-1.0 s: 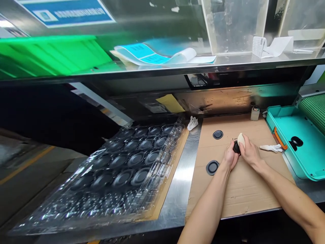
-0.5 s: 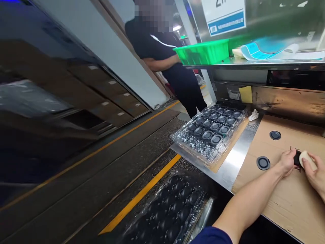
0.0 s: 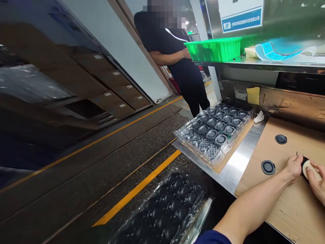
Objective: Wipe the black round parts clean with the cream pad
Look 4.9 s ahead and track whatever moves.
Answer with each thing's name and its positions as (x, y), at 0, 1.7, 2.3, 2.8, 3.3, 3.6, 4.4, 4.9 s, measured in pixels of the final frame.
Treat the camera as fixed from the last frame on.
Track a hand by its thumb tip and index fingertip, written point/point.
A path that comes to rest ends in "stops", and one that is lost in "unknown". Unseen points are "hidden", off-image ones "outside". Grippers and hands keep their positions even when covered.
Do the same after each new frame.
black round part: (305, 165) hidden hidden (300, 166) (304, 169) (303, 169) (295, 158) (291, 157)
cream pad: (311, 170) hidden hidden (305, 161) outside (319, 179) (315, 183) (315, 183)

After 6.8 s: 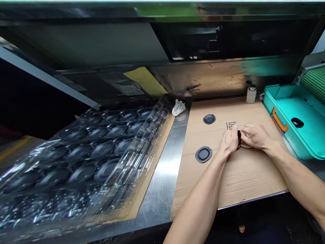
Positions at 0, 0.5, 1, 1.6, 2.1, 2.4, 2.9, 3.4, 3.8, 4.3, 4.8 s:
black round part: (239, 138) (239, 136) (238, 137) (234, 133) (234, 131) (235, 127) (233, 131) (231, 128) (212, 118) stops
left hand: (237, 122)/(242, 141) (236, 122)/(242, 141) (237, 122)/(243, 140) (230, 127)/(241, 128) (233, 122)/(240, 125) (245, 132)/(232, 116) (239, 127)/(237, 128) (233, 132)/(227, 123) (217, 120)/(204, 111) outside outside
right hand: (242, 132)/(244, 137) (241, 131)/(243, 135) (240, 129)/(241, 133) (245, 123)/(244, 126) (247, 122)/(246, 125) (254, 121)/(254, 124) (254, 123)/(253, 124) (254, 124)/(253, 126) (254, 125)/(253, 127) unknown

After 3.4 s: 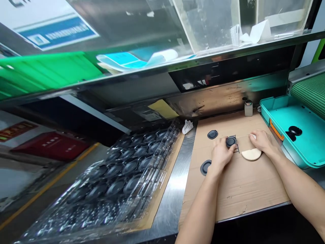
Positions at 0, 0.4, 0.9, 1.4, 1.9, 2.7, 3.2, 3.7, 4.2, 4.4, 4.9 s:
black round part: (231, 142) (213, 133) stops
black round part: hidden outside outside outside (233, 146) (232, 140) (228, 144) (231, 146) (235, 144) (236, 142) (234, 142)
cream pad: (251, 155) (251, 155) (251, 155) (251, 155) (251, 155) (231, 143) (234, 143) (237, 140) (240, 134) (242, 133) (234, 139)
left hand: (232, 145)/(226, 137) (217, 135)/(206, 128) (316, 103)/(314, 91) outside (233, 136)/(234, 137) (229, 136)/(234, 132) (231, 138)/(235, 134) (232, 137)/(237, 133) (232, 135)/(237, 133) (231, 135)/(237, 133) (230, 134)/(237, 131)

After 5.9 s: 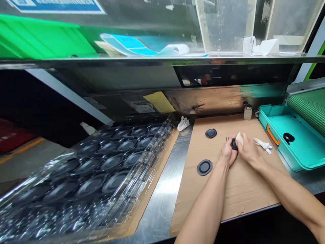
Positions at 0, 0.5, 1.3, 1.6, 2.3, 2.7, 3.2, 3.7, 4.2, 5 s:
black round part: (235, 144) (233, 146) (230, 141) (233, 146) (236, 146) (238, 149) (239, 150) (237, 146) (231, 141) (231, 144)
cream pad: (239, 139) (238, 142) (243, 153) (243, 153) (243, 153) (243, 153) (243, 153) (243, 153) (239, 136) (244, 136)
small white cloth: (263, 145) (263, 145) (251, 139) (248, 138) (241, 143) (241, 144) (249, 142) (256, 140) (263, 139) (263, 139)
left hand: (231, 137)/(237, 135) (233, 137)/(238, 135) (225, 135)/(229, 134) (227, 138)/(235, 139) (231, 137)/(242, 143) (234, 138)/(245, 145) (237, 136)/(246, 148) (233, 136)/(243, 143) (226, 137)/(231, 133) (226, 138)/(232, 137)
right hand: (238, 142)/(240, 137) (238, 142)/(240, 137) (251, 134)/(249, 133) (247, 134)/(246, 137) (241, 143)/(242, 147) (243, 144)/(242, 148) (244, 144)/(244, 149) (248, 137)/(247, 141) (240, 143)/(239, 139) (240, 144)/(238, 141)

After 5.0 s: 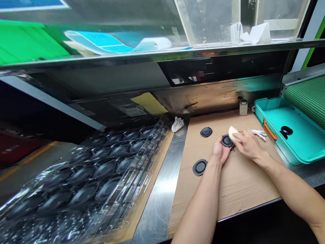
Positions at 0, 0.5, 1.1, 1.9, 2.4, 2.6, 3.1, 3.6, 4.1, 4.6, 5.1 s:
black round part: (227, 140) (227, 140) (193, 166) (196, 161) (193, 164) (193, 164) (193, 165) (193, 162) stops
black round part: hidden hidden hidden hidden hidden hidden hidden hidden outside (291, 106) (253, 117)
black round part with wide rim: (200, 167) (200, 167) (200, 167) (199, 162) (193, 167) (193, 167) (193, 168) (196, 163) (196, 164) stops
cream pad: (233, 133) (238, 136) (244, 138) (246, 137) (245, 138) (244, 138) (243, 138) (242, 138) (256, 136) (247, 136) (236, 136)
left hand: (221, 135)/(227, 133) (224, 132)/(228, 134) (201, 163)/(194, 158) (207, 168)/(201, 152) (183, 160)/(201, 157) (184, 160)/(200, 157) (184, 162)/(199, 159) (202, 163)/(195, 154) (209, 160)/(199, 149) unknown

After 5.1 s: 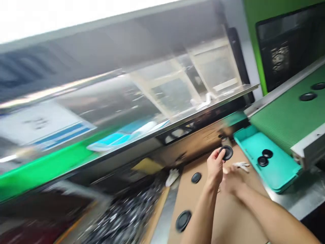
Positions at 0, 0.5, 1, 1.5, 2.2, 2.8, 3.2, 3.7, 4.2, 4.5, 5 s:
black round part: (226, 152) (215, 179) (218, 177) (216, 176) (218, 175) (221, 179) (219, 180) (219, 177) (215, 175) (214, 177) (219, 181)
cream pad: (213, 176) (208, 177) (209, 177) (209, 177) (210, 177) hidden hidden hidden (226, 171) (221, 179) (211, 184)
left hand: (227, 150)/(225, 149) (201, 177)/(209, 174) (207, 175)/(211, 173) (206, 176)/(209, 174) (205, 175)/(210, 172) (208, 174)/(213, 172) (206, 174)/(213, 172) (206, 174)/(212, 171) (201, 176)/(210, 170) (199, 177)/(209, 169) (208, 175)/(215, 172)
right hand: (222, 181)/(222, 177) (208, 191)/(207, 180) (205, 194)/(208, 178) (210, 188)/(209, 180) (210, 180)/(209, 171) (210, 179)/(208, 171) (211, 179)/(209, 171) (210, 180)/(208, 172) (223, 170)/(225, 164) (217, 177)/(220, 173) (209, 183)/(210, 181)

